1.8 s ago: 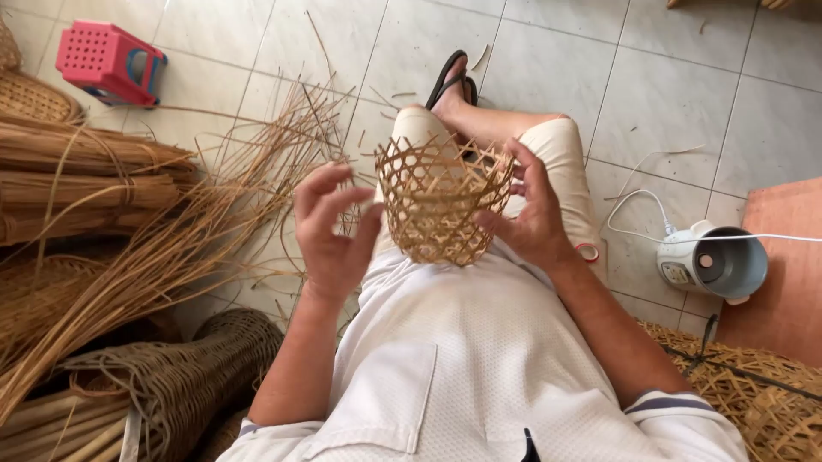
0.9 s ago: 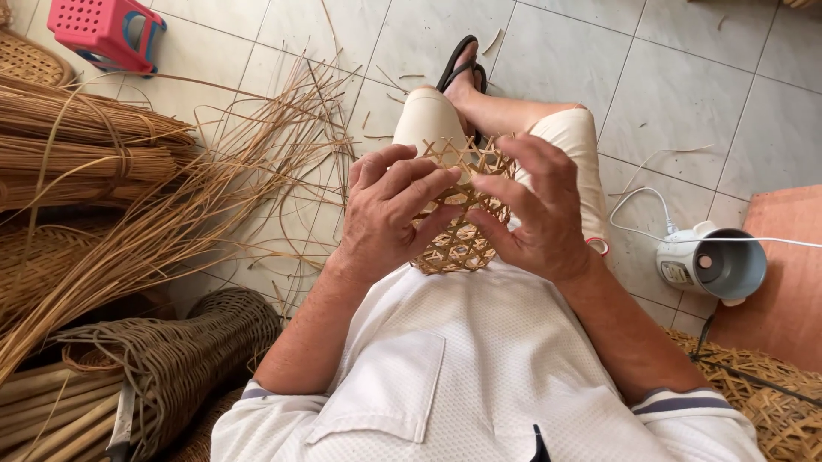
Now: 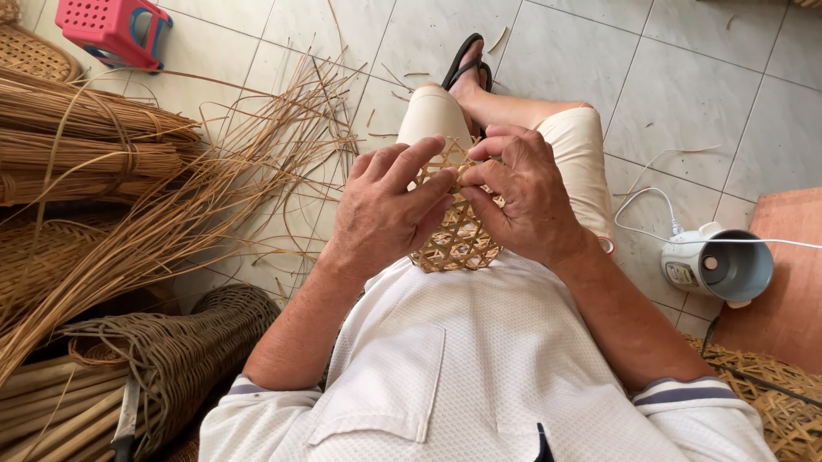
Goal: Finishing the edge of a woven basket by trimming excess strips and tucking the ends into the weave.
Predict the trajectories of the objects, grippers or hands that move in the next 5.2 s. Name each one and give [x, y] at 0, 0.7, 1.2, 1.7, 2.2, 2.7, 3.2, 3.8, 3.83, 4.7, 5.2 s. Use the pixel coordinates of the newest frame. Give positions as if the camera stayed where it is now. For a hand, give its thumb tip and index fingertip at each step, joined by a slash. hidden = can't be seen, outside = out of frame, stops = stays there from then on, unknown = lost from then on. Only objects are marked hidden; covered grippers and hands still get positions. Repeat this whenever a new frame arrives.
left hand: [451, 193]/[451, 177] [457, 204]/[467, 170] [455, 186]/[466, 172] [458, 204]/[467, 188] [459, 203]/[457, 192] [466, 210]/[463, 202] [469, 207]/[463, 201] [473, 210]/[464, 206] [474, 211]/[464, 206] [462, 208]/[464, 178] [469, 196]/[470, 194]
right hand: [459, 186]/[465, 183] [465, 200]/[471, 190] [461, 193]/[467, 192] [455, 205]/[461, 195] [467, 199]/[470, 174] [467, 199]/[469, 185] [471, 195]/[478, 188] [471, 198]/[484, 198] [471, 199]/[485, 199] [502, 199]/[509, 154] [489, 194]/[495, 159]

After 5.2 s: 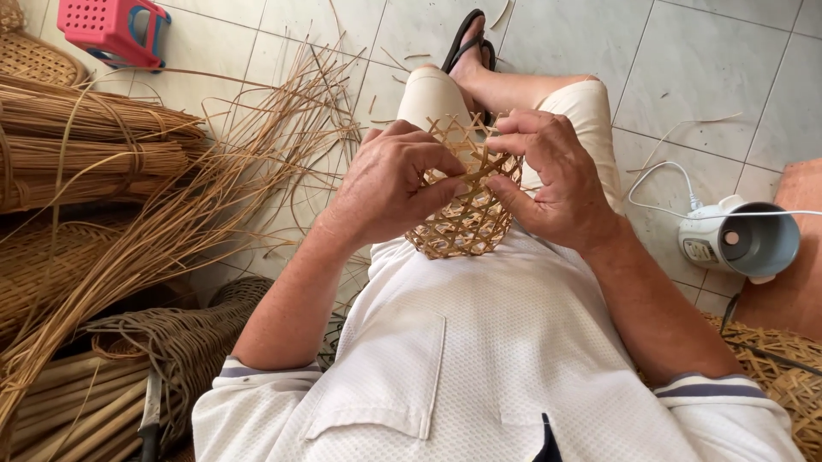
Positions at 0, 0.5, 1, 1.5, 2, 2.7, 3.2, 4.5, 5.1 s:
small open-weave bamboo basket: [460, 190] [458, 191] [453, 193] [456, 187] [451, 186] [455, 187] [454, 186] [415, 185] [380, 200]
left hand: [462, 182]/[464, 179] [458, 190]/[452, 194] [456, 183]/[446, 200] [435, 190]/[428, 142] [451, 196]/[439, 166] [457, 193]/[452, 176] [459, 190]/[458, 174] [424, 204]/[425, 218] [438, 234]/[433, 255]
right hand: [484, 178]/[489, 142] [484, 184]/[493, 134] [488, 181]/[487, 149] [501, 168]/[499, 139] [457, 187]/[450, 165] [459, 175]/[451, 175] [465, 180]/[458, 174] [442, 222]/[434, 195] [440, 240]/[429, 218]

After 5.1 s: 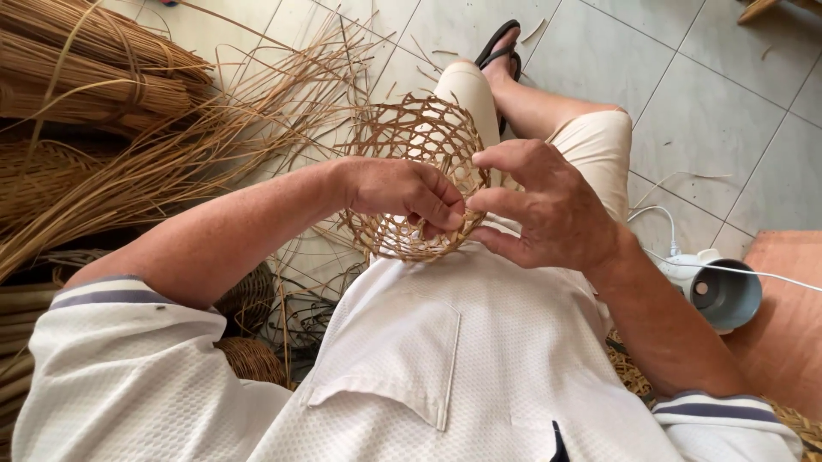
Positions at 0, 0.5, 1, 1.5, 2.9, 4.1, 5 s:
small open-weave bamboo basket: [416, 178] [425, 170] [453, 155] [451, 151] [452, 163] [449, 159] [474, 155]
left hand: [467, 224]/[456, 244] [464, 186]/[462, 206] [466, 186]/[477, 155] [466, 171]/[473, 155] [462, 189]/[468, 166] [469, 186]/[466, 170] [498, 194]/[494, 136]
right hand: [469, 230]/[465, 206] [467, 206]/[475, 178] [480, 185]/[493, 162] [473, 174]/[492, 135] [472, 180]/[477, 160] [472, 174]/[486, 169] [487, 171]/[485, 155]

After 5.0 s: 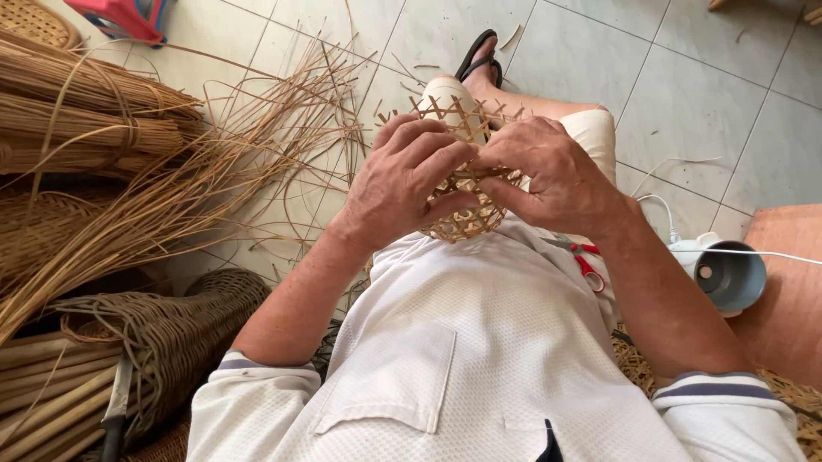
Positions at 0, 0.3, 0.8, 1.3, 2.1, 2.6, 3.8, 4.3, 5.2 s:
small open-weave bamboo basket: [459, 171] [456, 170] [460, 169] [459, 169] [463, 166] [461, 169] [478, 179] [475, 190] [474, 191]
left hand: [486, 206]/[476, 151] [483, 198]/[473, 151] [475, 185]/[476, 166] [467, 178]/[464, 173] [474, 185]/[479, 146] [461, 194]/[457, 132] [477, 185]/[494, 155] [490, 200]/[491, 170] [475, 201]/[477, 198]
right hand: [473, 184]/[470, 170] [469, 181]/[477, 174] [474, 182]/[471, 172] [472, 180]/[484, 145] [479, 177]/[490, 149] [490, 175]/[496, 167] [483, 176]/[484, 170] [491, 189]/[489, 176] [478, 207]/[489, 180]

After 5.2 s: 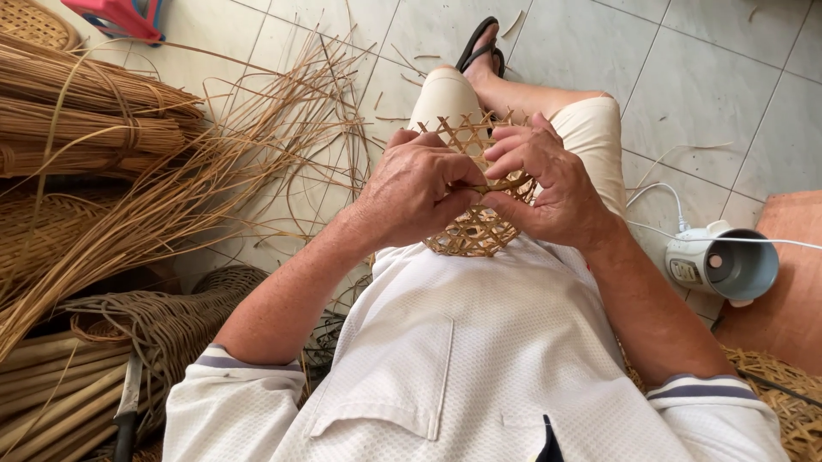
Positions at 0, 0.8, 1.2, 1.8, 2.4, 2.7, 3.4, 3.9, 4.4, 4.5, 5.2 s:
left hand: [475, 197]/[476, 194] [482, 199]/[490, 151] [476, 198]/[479, 175] [461, 180]/[460, 184] [480, 201]/[482, 175] [469, 198]/[471, 182] [476, 199]/[468, 197] [478, 196]/[473, 121] [472, 192]/[484, 157] [473, 193]/[489, 157] [480, 199]/[478, 181]
right hand: [478, 204]/[489, 176] [493, 194]/[498, 164] [488, 188]/[483, 178] [472, 188]/[479, 185] [483, 186]/[484, 181] [478, 188]/[480, 182] [484, 194]/[485, 181] [522, 177]/[523, 175] [492, 194]/[488, 165] stops

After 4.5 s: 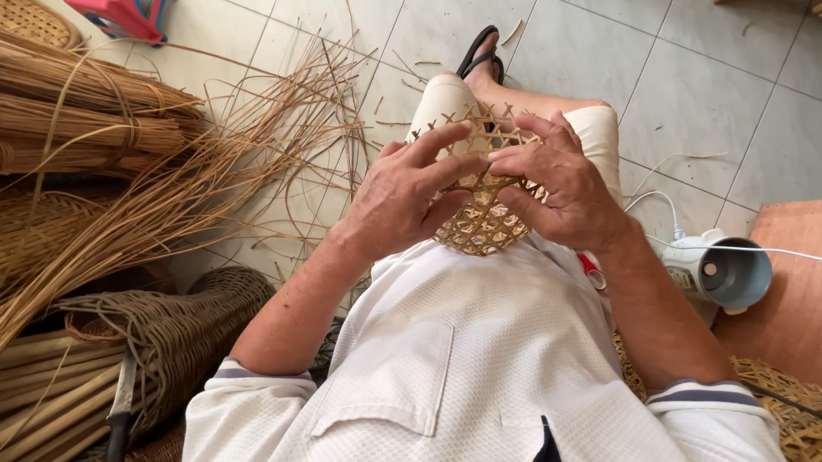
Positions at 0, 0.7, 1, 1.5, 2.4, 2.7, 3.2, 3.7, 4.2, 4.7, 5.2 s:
left hand: [473, 195]/[489, 160] [479, 202]/[478, 183] [480, 200]/[480, 192] [479, 198]/[474, 199] [468, 171]/[494, 147] [479, 186]/[496, 168] [472, 183]/[484, 168] [477, 194]/[483, 169] [474, 197]/[473, 177] [476, 199]/[476, 189] [472, 194]/[483, 150]
right hand: [495, 195]/[488, 168] [495, 192]/[495, 169] [493, 195]/[494, 174] [494, 193]/[496, 176] [519, 194]/[515, 166] [489, 206]/[490, 185] [474, 196]/[482, 186] [485, 184]/[482, 173] [482, 195]/[489, 171] [481, 204]/[491, 181] [512, 191]/[516, 170]

